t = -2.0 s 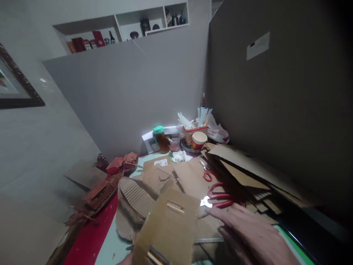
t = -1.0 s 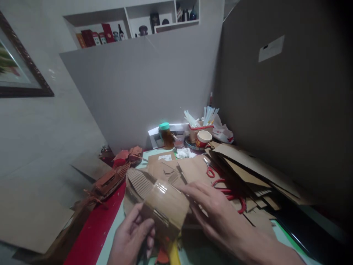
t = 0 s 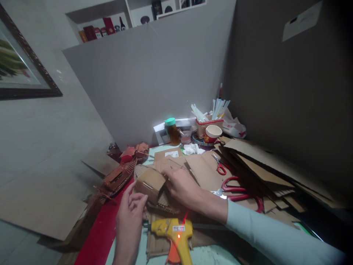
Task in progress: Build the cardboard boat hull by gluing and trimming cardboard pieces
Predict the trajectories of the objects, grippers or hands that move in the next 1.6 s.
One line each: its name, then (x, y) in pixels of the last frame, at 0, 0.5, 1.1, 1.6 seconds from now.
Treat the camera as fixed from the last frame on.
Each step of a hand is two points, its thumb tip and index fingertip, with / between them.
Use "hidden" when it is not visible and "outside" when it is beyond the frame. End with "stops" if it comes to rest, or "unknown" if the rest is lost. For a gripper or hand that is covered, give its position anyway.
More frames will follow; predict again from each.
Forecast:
left hand: (147, 193)/(135, 184) (147, 194)/(139, 184) (142, 193)/(136, 184) (155, 194)/(138, 180)
right hand: (163, 185)/(163, 178) (166, 188)/(168, 182) (166, 197)/(168, 189) (167, 197)/(168, 190)

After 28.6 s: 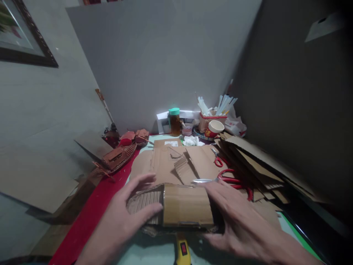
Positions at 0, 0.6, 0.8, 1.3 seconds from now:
curved taped cardboard canopy: (187, 206) (186, 216) (186, 215) (193, 197)
corrugated cardboard boat hull: (174, 212) (174, 222) (174, 221) (179, 204)
left hand: (158, 197)/(154, 177) (158, 195)/(161, 188) (158, 193)/(161, 187) unknown
right hand: (206, 229)/(195, 192) (205, 236)/(193, 193) (204, 237)/(193, 193) (205, 226)/(195, 190)

